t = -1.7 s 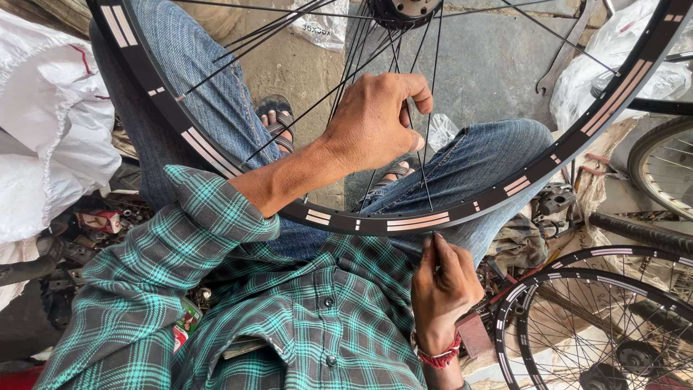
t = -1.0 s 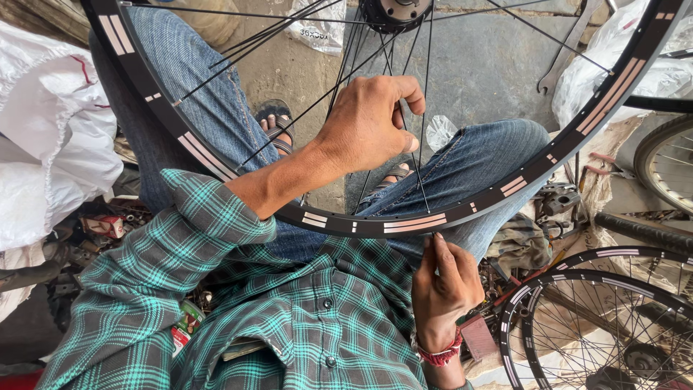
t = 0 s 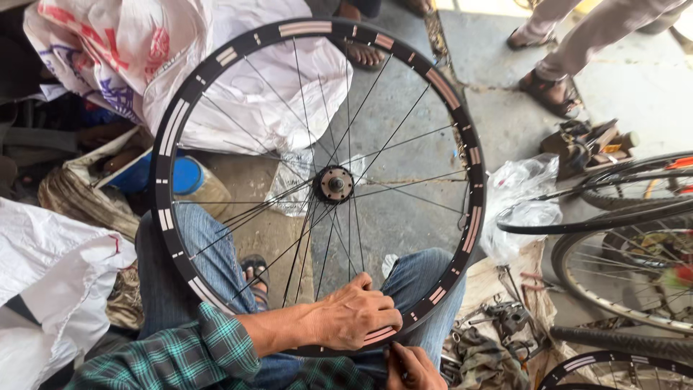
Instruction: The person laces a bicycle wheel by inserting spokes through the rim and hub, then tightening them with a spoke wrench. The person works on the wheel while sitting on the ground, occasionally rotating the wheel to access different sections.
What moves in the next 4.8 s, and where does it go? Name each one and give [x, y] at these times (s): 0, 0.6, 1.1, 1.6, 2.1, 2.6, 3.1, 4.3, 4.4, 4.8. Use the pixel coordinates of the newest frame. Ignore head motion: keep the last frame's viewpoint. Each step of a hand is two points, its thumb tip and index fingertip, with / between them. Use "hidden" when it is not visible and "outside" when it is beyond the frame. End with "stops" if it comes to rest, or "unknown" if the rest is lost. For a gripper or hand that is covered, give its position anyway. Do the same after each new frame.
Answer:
black bicycle wheel with striped rim: [335, 184] [334, 192] [337, 193] [335, 194] [327, 194] [320, 195] [324, 182] [330, 178] stops
left hand: [384, 332]/[393, 329] [370, 334]/[396, 328] [369, 335]/[397, 329] [367, 336]/[395, 330] [371, 329]/[395, 323] [365, 330]/[391, 326] [365, 328]/[387, 322] [368, 320]/[393, 316] [365, 319]/[392, 316] [373, 320]/[391, 315]
right hand: [390, 351]/[396, 344] [389, 367]/[391, 350] [385, 379]/[394, 367] [385, 377]/[397, 375] [458, 359]/[450, 349] [323, 196]/[324, 183] [324, 183]/[326, 176] [335, 183]/[334, 176] stops

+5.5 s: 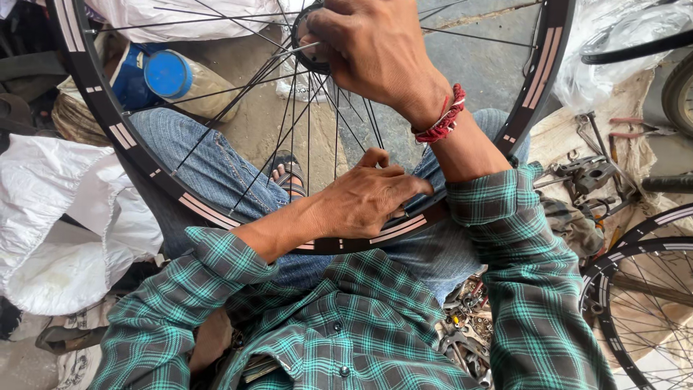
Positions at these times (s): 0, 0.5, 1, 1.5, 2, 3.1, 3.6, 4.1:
black bicycle wheel with striped rim: [322, 39] [320, 36] [321, 37] [322, 36] [323, 41] [325, 61] [319, 40] [311, 55]
loose black spoke used as a tool: [304, 47] [302, 45] [303, 45] [302, 45] [309, 53] [393, 52] hidden hidden
left hand: [394, 204]/[425, 190] [385, 204]/[427, 193] [389, 205]/[428, 200] [393, 210]/[438, 208] [390, 210]/[392, 205] [367, 199]/[397, 182] [360, 213]/[350, 212] [368, 223]/[367, 213]
right hand: [335, 48]/[325, 38] [335, 47]/[322, 36] [337, 45]/[323, 35] [335, 45]/[321, 35] [335, 52]/[324, 41] [406, 13]/[402, 8] [660, 55]/[649, 46] [484, 159]/[487, 156]

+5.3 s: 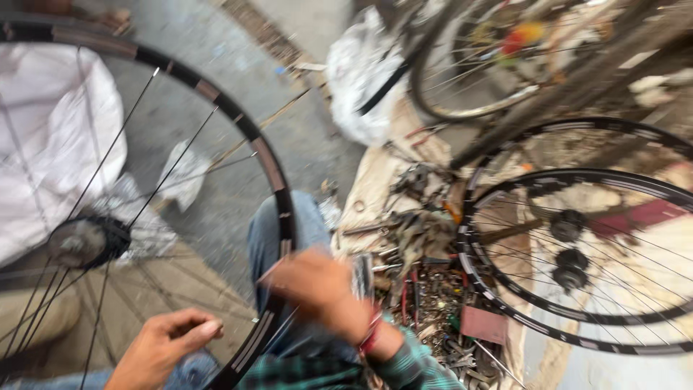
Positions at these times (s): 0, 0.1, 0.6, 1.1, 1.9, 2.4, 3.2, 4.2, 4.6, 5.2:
black bicycle wheel with striped rim: [89, 241] [94, 238] [106, 228] [110, 221] [92, 241] [94, 253] [76, 253] [93, 247] [87, 242] [82, 240]
loose black spoke used as a tool: [292, 314] [294, 313] [305, 304] [315, 296] hidden hidden hidden hidden [311, 331] [270, 325]
silver spoke nipple: hidden hidden [209, 303] [219, 301] hidden hidden hidden [218, 78] [303, 316] hidden
left hand: [209, 333]/[215, 323] [207, 327]/[216, 316] [200, 303]/[205, 306] [206, 290]/[213, 292] [223, 306]/[231, 312] [215, 329]/[221, 332] [212, 346]/[214, 325] [240, 323]/[239, 313] [239, 316]/[227, 313] [238, 311]/[224, 308]
right hand: [297, 286]/[279, 276] [253, 337]/[229, 327] [230, 342]/[247, 317] [244, 314]/[274, 314] [232, 315]/[256, 318] [242, 322]/[261, 317] [250, 251]/[264, 234] [226, 104]/[234, 77] [311, 331]/[313, 320] [269, 329]/[269, 320]

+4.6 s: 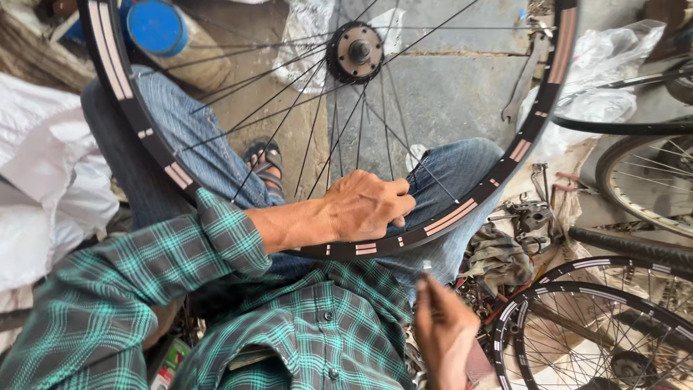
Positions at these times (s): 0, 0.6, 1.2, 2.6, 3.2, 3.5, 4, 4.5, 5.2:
loose black spoke used as a tool: [423, 282] [410, 251] [408, 249] [412, 259] [411, 259] [411, 260] [413, 260] [411, 257] [412, 254]
left hand: [398, 223]/[391, 212] [402, 219]/[394, 206] [403, 226]/[420, 207] [411, 223]/[433, 203] [408, 223]/[434, 203] [410, 224]/[435, 204] [416, 216]/[434, 196] [404, 217]/[431, 193] [406, 223]/[434, 205]
right hand: [426, 283]/[431, 276] [407, 254]/[413, 247] [404, 252]/[410, 247] [402, 267]/[421, 250] [404, 267]/[421, 256] [405, 269]/[420, 260] [408, 269]/[421, 260] [410, 269]/[415, 258] [414, 269]/[413, 256]

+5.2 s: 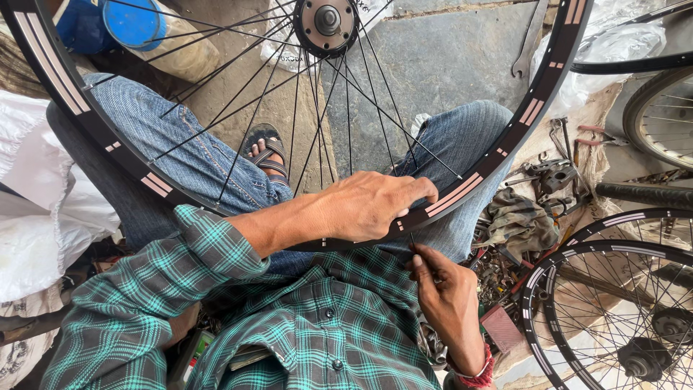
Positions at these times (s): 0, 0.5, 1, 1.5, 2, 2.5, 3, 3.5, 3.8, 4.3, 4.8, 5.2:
black bicycle wheel with striped rim: [326, 23] [329, 25] [328, 30] [330, 32] [351, 38] outside outside outside outside outside outside outside
left hand: [403, 215]/[430, 194] [403, 215]/[429, 196] [402, 219]/[426, 198] [413, 254]/[433, 195] [411, 253]/[461, 198] [217, 184]/[238, 173] [244, 153]/[252, 131] [332, 31]/[321, 7] [331, 60]/[326, 55] [337, 95]/[328, 80] [351, 130]/[331, 113] [352, 132]/[338, 117]
right hand: [417, 259]/[416, 245] [403, 273]/[421, 268] [406, 277]/[423, 273] [556, 219]/[550, 218] outside outside outside outside outside outside outside outside

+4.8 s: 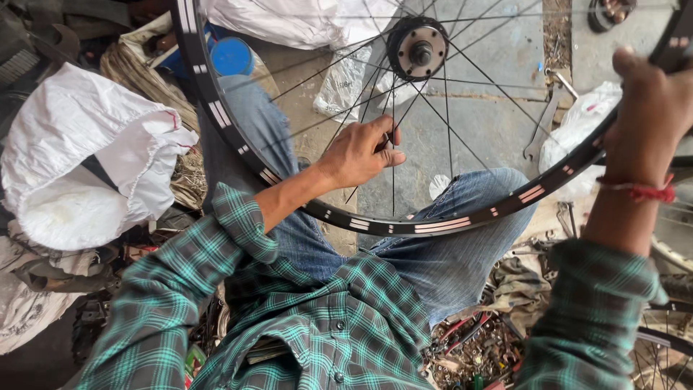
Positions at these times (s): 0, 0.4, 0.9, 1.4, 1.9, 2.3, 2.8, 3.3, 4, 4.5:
black bicycle wheel with striped rim: [417, 50] [410, 58] [384, 43] [394, 51] [403, 53] [413, 60] [421, 59] [416, 59] [423, 60] [425, 60]
left hand: [404, 159]/[390, 144] [403, 162]/[392, 149] [382, 142]/[379, 128] [388, 145]/[383, 126] [387, 152]/[380, 141] [397, 161]/[399, 161] [406, 163]/[406, 161] [408, 169]/[412, 168] [405, 164]/[410, 159] [406, 159]/[412, 156]
right hand: [623, 53]/[648, 45] [631, 68]/[628, 79] [491, 206]/[494, 205] [474, 205]/[472, 202] [474, 199]/[476, 205] [468, 200]/[470, 204] [463, 195]/[465, 198] [478, 215]/[478, 218] [472, 213]/[472, 213] [521, 198]/[518, 193]

